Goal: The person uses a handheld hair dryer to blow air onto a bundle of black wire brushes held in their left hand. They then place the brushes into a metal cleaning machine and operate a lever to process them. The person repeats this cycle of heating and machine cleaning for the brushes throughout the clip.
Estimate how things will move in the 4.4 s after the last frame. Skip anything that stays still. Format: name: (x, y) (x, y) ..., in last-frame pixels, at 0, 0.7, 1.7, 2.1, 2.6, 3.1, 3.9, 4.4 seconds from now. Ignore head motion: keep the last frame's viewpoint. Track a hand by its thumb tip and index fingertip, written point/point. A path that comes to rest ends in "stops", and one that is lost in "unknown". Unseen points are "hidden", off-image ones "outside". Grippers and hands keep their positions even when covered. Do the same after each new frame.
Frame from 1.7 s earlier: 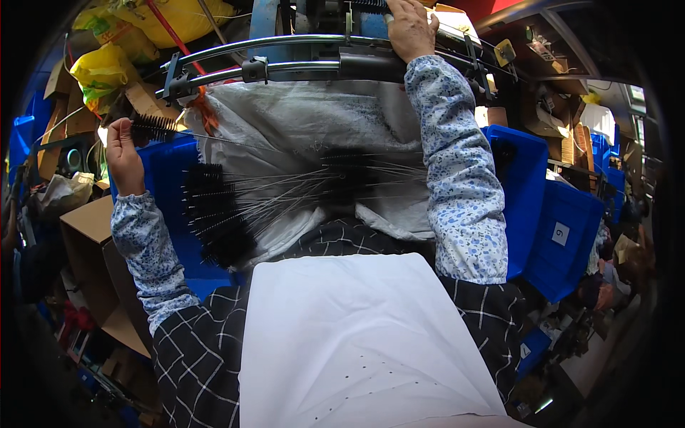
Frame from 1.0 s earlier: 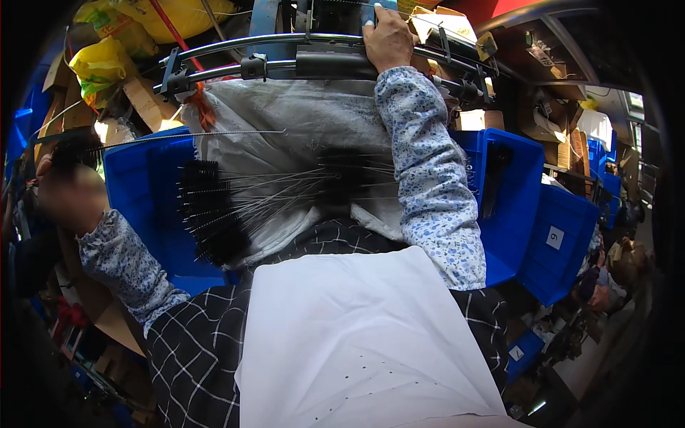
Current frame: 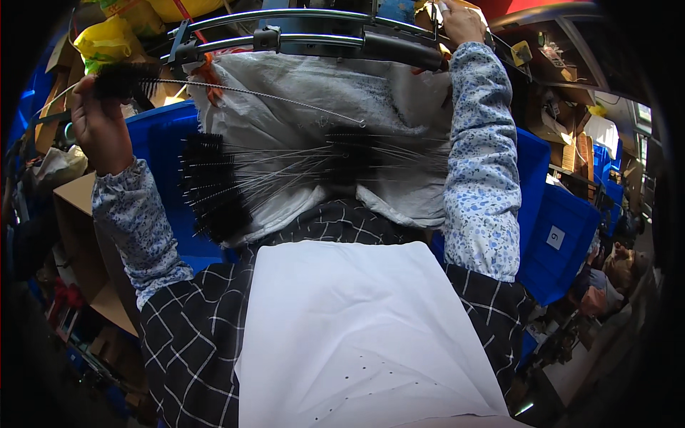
black bristle wire brush: (131, 80) (325, 46) outside outside hidden hidden (430, 5) hidden
black bristle wire brush: hidden hidden (164, 143) (96, 150) (80, 161) (82, 157) (138, 102) (308, 87)
machine sliding carriage with black handle: (402, 50) (402, 50) (402, 50) (399, 50) (368, 43) (330, 41) (401, 50) (401, 50)
left hand: (88, 91)/(91, 78) (203, 94)/(217, 87) (126, 136)/(135, 135) (62, 160)/(67, 147) (56, 168)/(51, 161) (65, 161)/(50, 158) (90, 110)/(97, 91) (258, 71)/(273, 67)
right hand: (444, 6)/outside (354, 58)/(347, 47) (413, 3)/outside (429, 15)/(440, 3) (401, 9)/outside outside (444, 6)/outside (342, 105)/(331, 102)

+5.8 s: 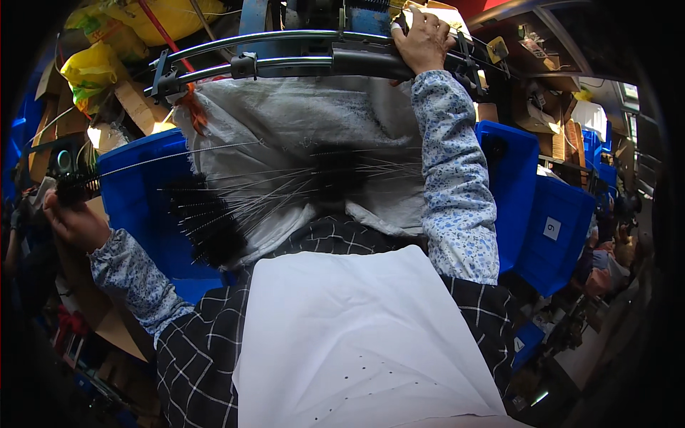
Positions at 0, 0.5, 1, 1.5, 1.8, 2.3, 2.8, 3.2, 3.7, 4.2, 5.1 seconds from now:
black bristle wire brush: (369, 3) (381, 4) (393, 6) (405, 8) (388, 17) hidden hidden hidden hidden hidden hidden
black bristle wire brush: (77, 187) (73, 192) (77, 183) (90, 165) (152, 134) (355, 20) (366, 8) (364, 5) (369, 2) hidden hidden
black bristle wire brush: hidden hidden hidden hidden hidden hidden (183, 189) (135, 185) (90, 199) (73, 212) (82, 194)
machine sliding carriage with black handle: (370, 62) (342, 58) (298, 61) (374, 60) (374, 60) (374, 60) (374, 60) (374, 60) (371, 62) (347, 57) (341, 58)
left hand: (57, 192)/(55, 185) (58, 197)/(50, 196) (64, 186)/(50, 187) (72, 166)/(65, 161) (112, 129)/(119, 117) (154, 152)/(161, 142) (159, 186)/(159, 195) (105, 186)/(114, 181) (58, 218)/(61, 202) (59, 211)/(48, 217) (73, 190)/(57, 196)
right hand: (400, 22)/(414, 4) (373, 19)/(383, 5) (338, 13)/outside (414, 10)/(416, 3) (437, 43)/(434, 35) (360, 37)/(361, 27) (381, 16)/(381, 8) (388, 13)/(377, 1) (392, 22)/(401, 0) (377, 20)/(387, 3) (373, 18)/outside

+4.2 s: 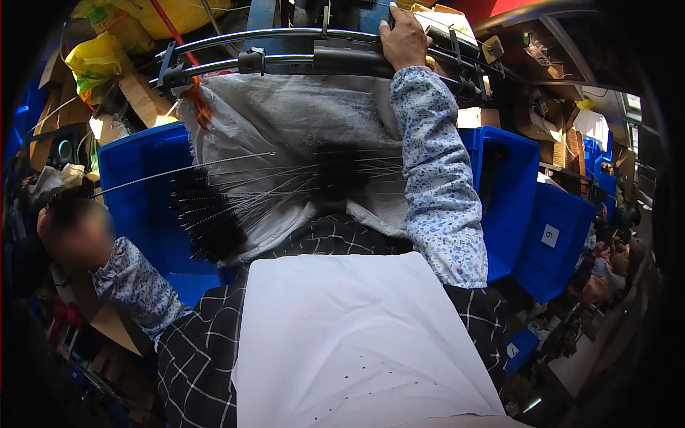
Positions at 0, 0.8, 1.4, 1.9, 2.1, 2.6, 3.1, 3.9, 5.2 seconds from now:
black bristle wire brush: (73, 203) (83, 185) (171, 119) (308, 73) (379, 14) (375, 10) hidden hidden hidden
black bristle wire brush: hidden hidden hidden hidden hidden (175, 177) (85, 182) (79, 191) (83, 189)
machine sliding carriage with black handle: (353, 58) (347, 58) (379, 64) (379, 64) (379, 64) (379, 64) (377, 64) (319, 58) (315, 60)
left hand: (59, 202)/(48, 207) (74, 181)/(58, 186) (124, 117)/(133, 103) (195, 130)/(201, 122) (165, 171)/(164, 171) (150, 171)/(155, 174) (66, 195)/(60, 187) (68, 197)/(54, 194) (72, 196)/(60, 192)
right hand: (383, 22)/(394, 5) (380, 20)/(389, 2) (453, 37)/(452, 30) (340, 88)/(337, 71) (397, 23)/(397, 15) (395, 14)/(389, 6) (404, 27)/(418, 9) (355, 16)/outside (350, 16)/outside

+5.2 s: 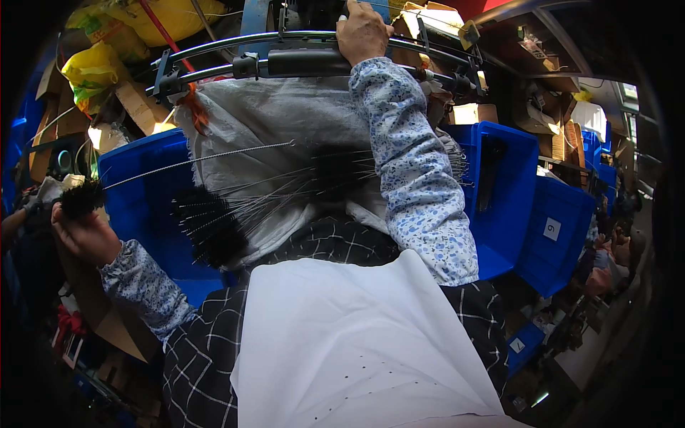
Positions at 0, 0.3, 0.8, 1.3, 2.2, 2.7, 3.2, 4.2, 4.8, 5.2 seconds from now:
black bristle wire brush: hidden hidden hidden hidden outside (356, 2) (358, 2) (375, 4) (398, 89) hidden
black bristle wire brush: (84, 198) (84, 198) (82, 200) (83, 201) (83, 200) (85, 195) (85, 197) (83, 206) (172, 159) (317, 82)
machine sliding carriage with black handle: (308, 62) (301, 63) (301, 63) (299, 63) (345, 60) (350, 60) (349, 59) (380, 62) stops
left hand: (72, 205)/(61, 202) (77, 206)/(60, 204) (71, 210)/(58, 205) (62, 216)/(58, 207) (72, 209)/(60, 205) (76, 202)/(63, 198) (77, 201)/(61, 199) (69, 219)/(62, 212) (128, 161)/(137, 149) (270, 215)/(255, 177)
right hand: (342, 17)/outside (337, 16)/outside (337, 17)/outside (337, 16)/outside (374, 20)/(383, 4) (380, 22)/(389, 5) (379, 23)/(389, 5) (402, 26)/(410, 11) (451, 98)/(445, 73) (351, 100)/(346, 88)

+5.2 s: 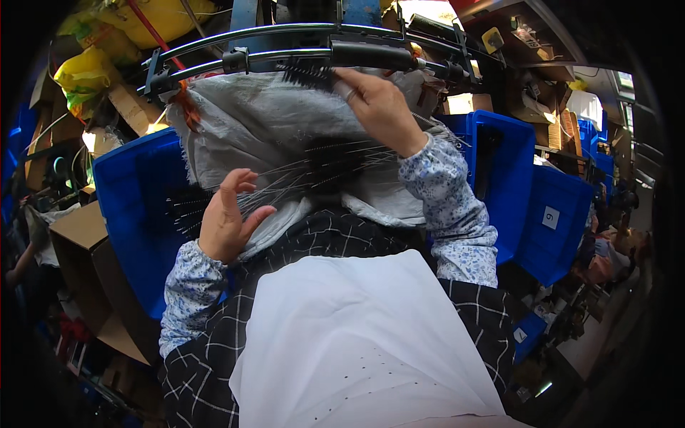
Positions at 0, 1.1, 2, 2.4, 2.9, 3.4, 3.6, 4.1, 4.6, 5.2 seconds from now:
black bristle wire brush: (307, 73) outside outside outside outside (403, 22) hidden hidden hidden hidden
black bristle wire brush: hidden hidden (55, 252) (102, 214) (126, 179) (168, 148) (262, 131) (381, 6) outside outside
machine sliding carriage with black handle: (370, 55) (370, 55) (338, 51) (300, 53) (358, 51) (371, 53) stops
bundle of black wire brushes: (198, 212) (193, 171) stops
left hand: (264, 209)/(247, 171) (168, 178)/(169, 173) (42, 249)/(32, 259) (75, 223)/(65, 214) (86, 192)/(94, 180) (124, 151)/(131, 140) (216, 129)/(221, 119) (170, 175)/(166, 175) (162, 174)/(162, 179) (55, 218)/(53, 207)
right hand: (343, 89)/(336, 78) (384, 2)/outside (367, 11)/outside (338, 6)/outside (380, 12)/outside (452, 49)/(447, 40) (391, 124)/(378, 107) (399, 16)/(396, 4) (377, 5)/outside (377, 4)/outside

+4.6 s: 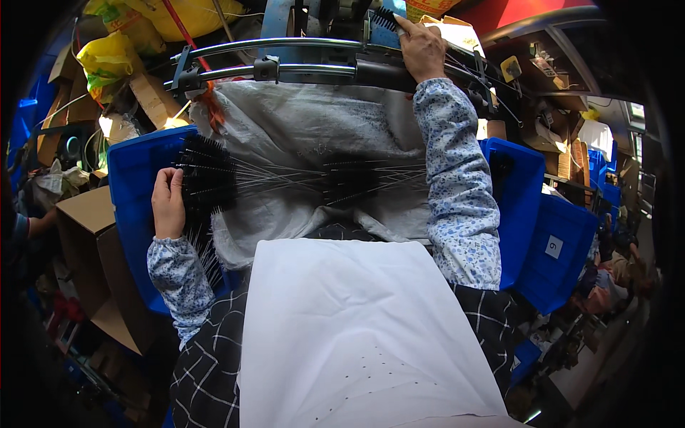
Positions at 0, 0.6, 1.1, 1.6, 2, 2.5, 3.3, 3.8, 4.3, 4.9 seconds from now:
black bristle wire brush: (385, 19) (384, 13) (383, 12) (355, 4) (333, 2) (403, 19) hidden hidden hidden hidden
black bristle wire brush: hidden (93, 192) (109, 205) (109, 212) (128, 194) (130, 176) (309, 154) (395, 21) (394, 18) (397, 15)
black bristle wire brush: hidden hidden hidden hidden hidden hidden hidden hidden (173, 189) (141, 194)
machine sliding carriage with black handle: (391, 74) (391, 74) (383, 73) (351, 67) (323, 66) (403, 76) stops
left hand: (179, 169)/(178, 174) (68, 196)/(66, 185) (72, 217)/(73, 200) (70, 224)/(77, 207) (82, 200)/(91, 184) (88, 180)/(94, 168) (256, 158)/(262, 146) (195, 196)/(191, 196) (138, 188)/(144, 183) (98, 202)/(105, 183)
right hand: (401, 28)/(398, 18) (401, 26)/(393, 9) (409, 38)/(419, 22) (385, 32)/(394, 16) (364, 26)/(371, 12) (435, 32)/(440, 26) (341, 144)/(331, 139) (408, 30)/(409, 20) (410, 31)/(405, 18) (420, 34)/(430, 17)

